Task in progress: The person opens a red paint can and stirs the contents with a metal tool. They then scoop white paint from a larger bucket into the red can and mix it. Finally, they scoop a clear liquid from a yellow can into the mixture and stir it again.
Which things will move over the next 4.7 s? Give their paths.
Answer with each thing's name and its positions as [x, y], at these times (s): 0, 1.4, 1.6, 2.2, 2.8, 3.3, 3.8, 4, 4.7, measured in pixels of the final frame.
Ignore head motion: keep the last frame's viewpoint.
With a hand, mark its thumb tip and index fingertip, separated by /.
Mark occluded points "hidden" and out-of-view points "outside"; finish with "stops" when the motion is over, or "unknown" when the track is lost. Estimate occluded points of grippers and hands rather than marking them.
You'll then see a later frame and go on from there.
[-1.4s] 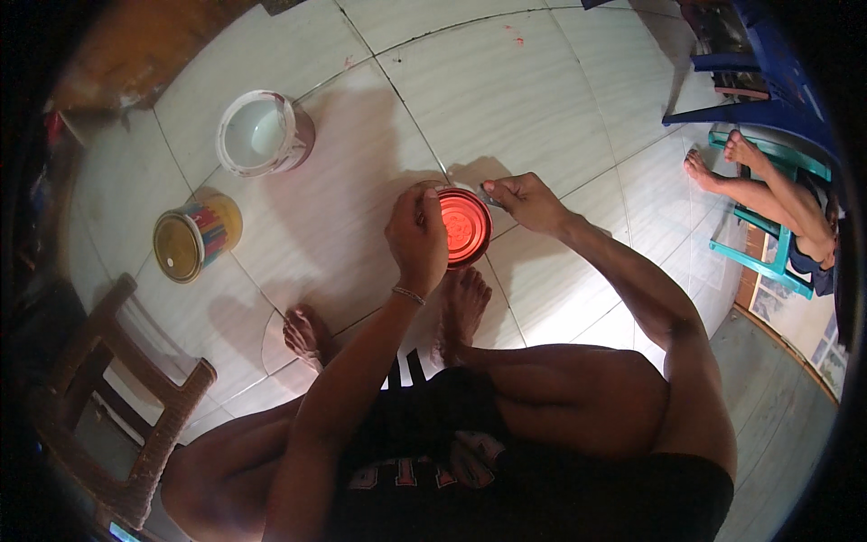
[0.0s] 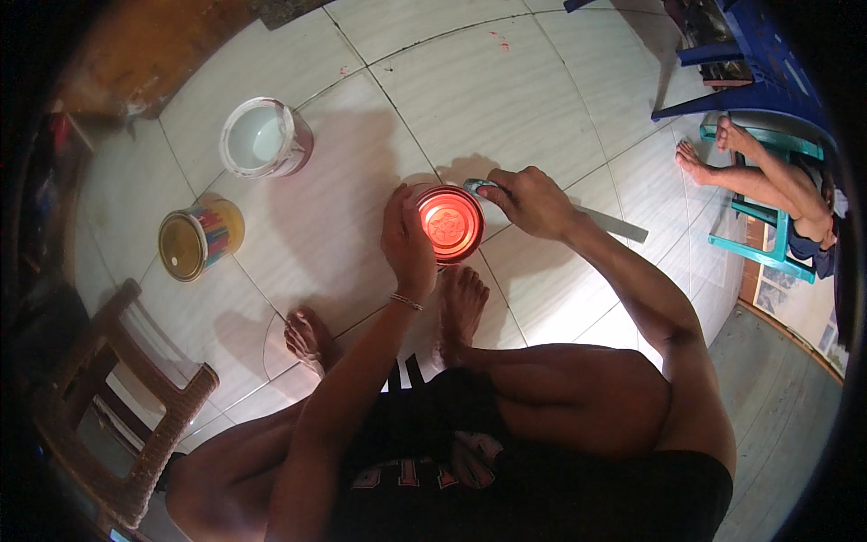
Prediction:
red paint can: [447, 228] [449, 235] [450, 232] [435, 208] [436, 210] [436, 196] stops
red can lid with white underside: [447, 224] [447, 224] [447, 224] [442, 206] [446, 208] [443, 229] [473, 244] [489, 232] [504, 193]
long flat metal tool: [562, 213] [534, 213] [517, 195] [504, 220] stops
left hand: [405, 199]/[413, 188] [425, 190]/[440, 195] [419, 193]/[430, 196] [401, 193]/[398, 179] [475, 238]/[425, 173] [473, 230]/[412, 172] [459, 233]/[411, 176] [462, 227]/[418, 169] [454, 224]/[410, 171]
right hand: [481, 190]/[492, 190] [471, 166]/[487, 192] [477, 163]/[482, 171] [456, 187]/[452, 159] [461, 214]/[466, 170] [483, 233]/[482, 218] [512, 264]/[510, 256] [528, 254]/[532, 253] [541, 227]/[545, 226]

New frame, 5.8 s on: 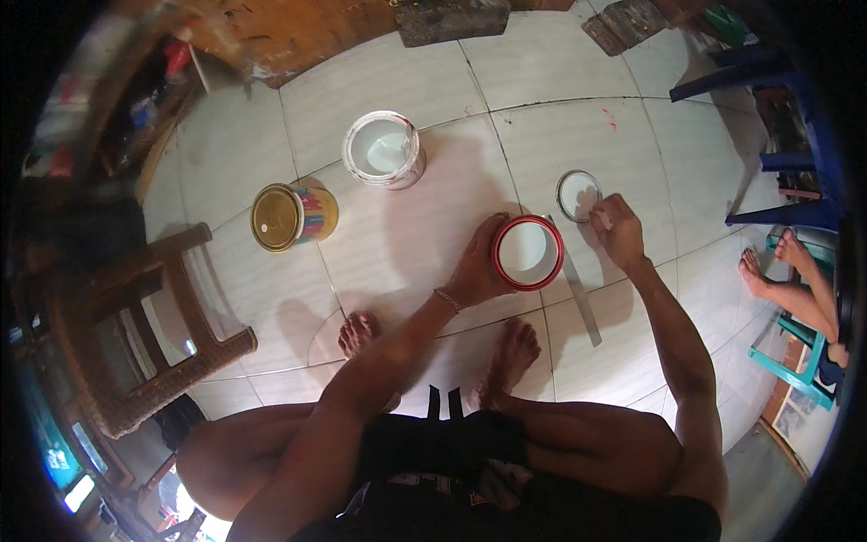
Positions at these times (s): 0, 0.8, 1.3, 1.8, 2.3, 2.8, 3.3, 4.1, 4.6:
red paint can: [527, 252] [497, 263] stops
red can lid with white underside: [578, 196] [580, 214] stops
paint can with white-coated rim: [383, 150] [382, 154] [355, 113] [369, 80] [392, 103] [382, 110] [382, 114] [391, 103] [374, 103]
white plastic spoon: hidden hidden [383, 101] [369, 74] [381, 118] [391, 97] [395, 99] [432, 114] [419, 85]
left hand: [527, 285]/[512, 217] [417, 264]/[376, 202] [383, 142]/[296, 78] [405, 117]/[312, 54] [420, 141]/[339, 67] [414, 148]/[336, 76] [406, 144]/[319, 76] [397, 128]/[332, 76] [421, 145]/[339, 106]
right hand: [595, 215]/[598, 208] [400, 191]/[399, 117] [401, 139]/[411, 16] [438, 93]/[424, 87] [440, 123]/[425, 122] [443, 119]/[432, 115] [453, 120]/[443, 119] [476, 104]/[471, 111] [522, 70]/[512, 76]

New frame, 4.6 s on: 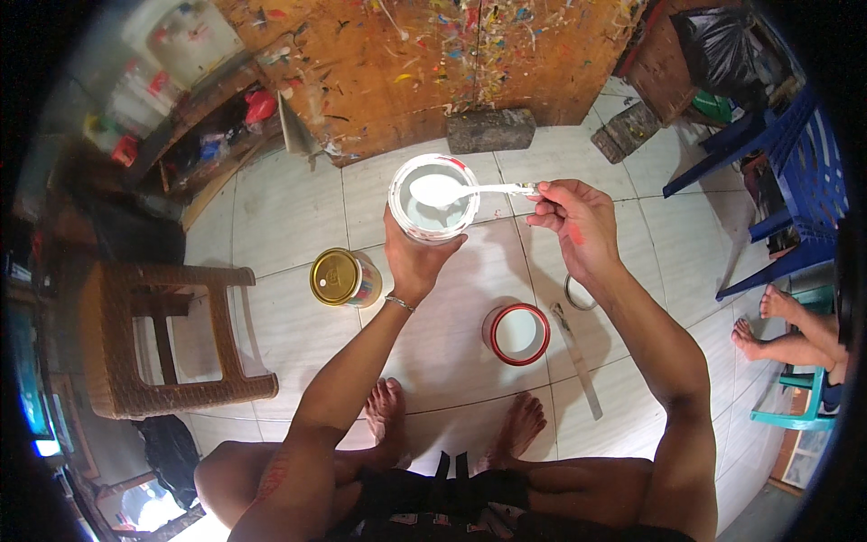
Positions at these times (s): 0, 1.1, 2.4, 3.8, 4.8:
paint can with white-coated rim: [433, 198] [451, 217] [459, 236] [464, 232] [476, 227]
white plastic spoon: [474, 190] [479, 201] [471, 233] [484, 220] [483, 240]
left hand: [465, 237]/[405, 195] [479, 251]/[423, 204] [479, 274]/[445, 213] [476, 263]/[420, 193] [474, 256]/[430, 193]
right hand: [544, 184]/[537, 187] [538, 211]/[537, 207] [502, 257]/[489, 248] [515, 246]/[505, 239] [502, 281]/[495, 270]

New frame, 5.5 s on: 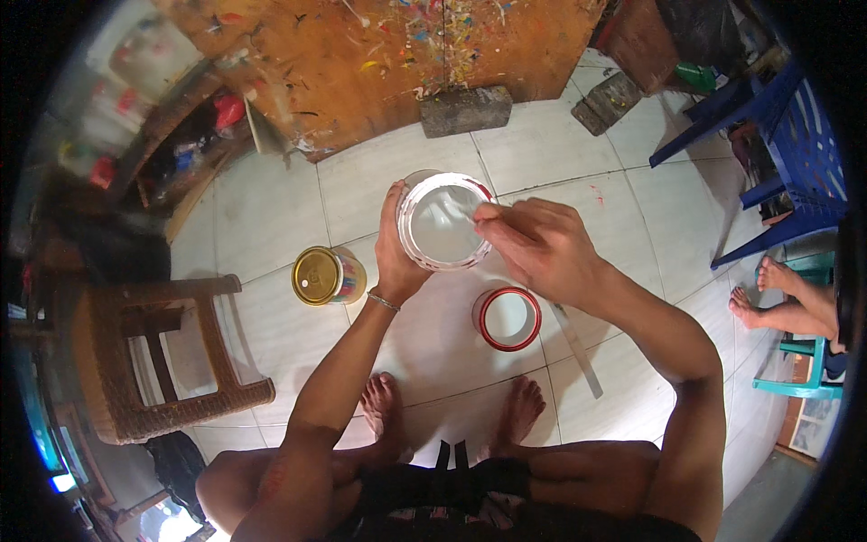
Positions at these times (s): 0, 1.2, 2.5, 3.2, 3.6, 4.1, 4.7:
red paint can: [507, 317] [507, 317] [507, 317] [509, 314] [502, 323] [452, 349] [418, 309]
paint can with white-coated rim: [446, 220] [455, 228] [458, 241] [464, 262] stops
white plastic spoon: [459, 210] [474, 230] [469, 229] [465, 247] [472, 256] [484, 250] [509, 257]
left hand: [455, 250]/[398, 185] [460, 253]/[404, 193] [466, 278]/[437, 222] [505, 356]/[483, 299] [513, 355]/[499, 302] [437, 390]/[434, 301] [425, 353]/[400, 272]
right hand: [493, 245]/[485, 228] [499, 251]/[494, 243] [485, 232]/[486, 227] [478, 252]/[481, 245] [484, 254]/[482, 249] [513, 243]/[515, 244] [558, 242]/[555, 243]

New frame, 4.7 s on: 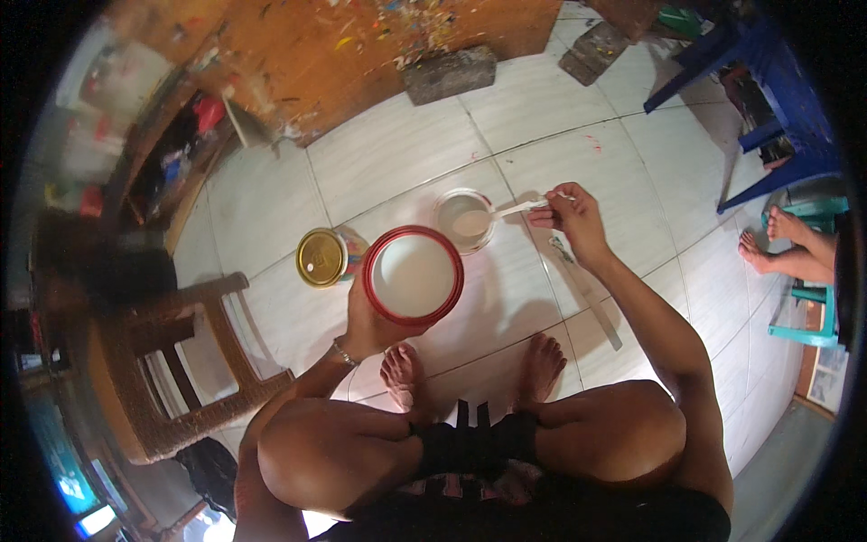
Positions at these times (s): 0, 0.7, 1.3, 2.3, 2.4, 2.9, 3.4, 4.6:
red paint can: [412, 276] [387, 249] [383, 249] [386, 252] [396, 240] stops
white plastic spoon: [501, 213] [492, 199] [489, 198] [427, 222] [444, 217] [449, 222] [437, 221] [477, 198]
left hand: [430, 322]/[392, 244] [426, 283]/[382, 226] [422, 279]/[375, 222] [421, 272]/[381, 222] [428, 265]/[387, 216] [425, 268]/[383, 216] [419, 278]/[369, 229] [409, 278]/[362, 228]
right hand: [549, 191]/[547, 193] [567, 164]/[554, 166] [563, 160]/[550, 162] [452, 213]/[444, 206] [464, 204]/[457, 202] [473, 195]/[462, 202] [490, 174]/[480, 185] [517, 197]/[506, 184]

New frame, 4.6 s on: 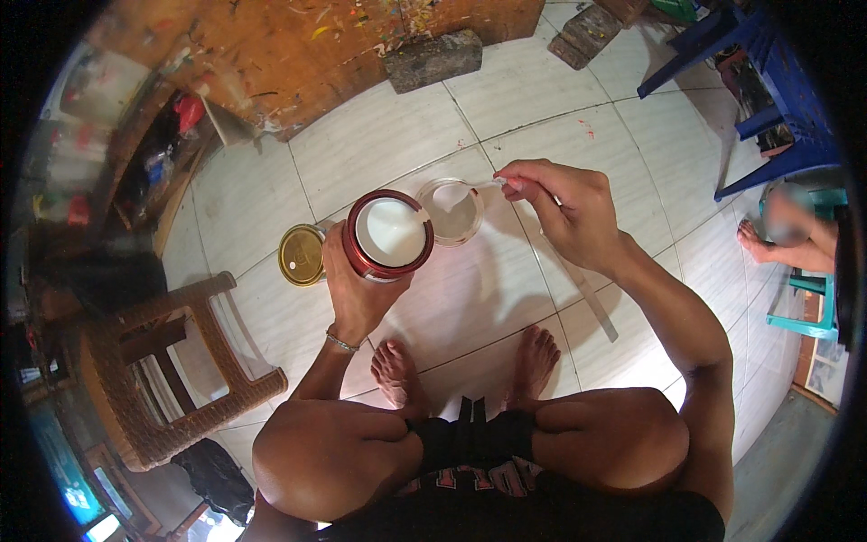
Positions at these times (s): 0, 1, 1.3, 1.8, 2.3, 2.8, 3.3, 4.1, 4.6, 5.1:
white plastic spoon: [471, 187] [481, 181] [488, 178] [482, 171] [461, 175] [439, 201] [442, 187] [464, 203] [463, 201] [459, 210]
left hand: [403, 270]/[353, 219] [405, 269]/[352, 218] [410, 269]/[355, 218] [409, 271]/[354, 218] [416, 266]/[364, 214] [418, 266]/[365, 214] [413, 269]/[358, 218] [410, 270]/[363, 219] [414, 268]/[371, 212] [408, 258]/[357, 205]
right hand: [515, 186]/[503, 172] [543, 179]/[532, 165] [555, 145]/[540, 144] [551, 135]/[541, 138] [512, 131]/[499, 133] [445, 181]/[441, 185] [497, 135]/[489, 144] [492, 207]/[481, 192] [492, 223]/[475, 211] [494, 240]/[471, 227]

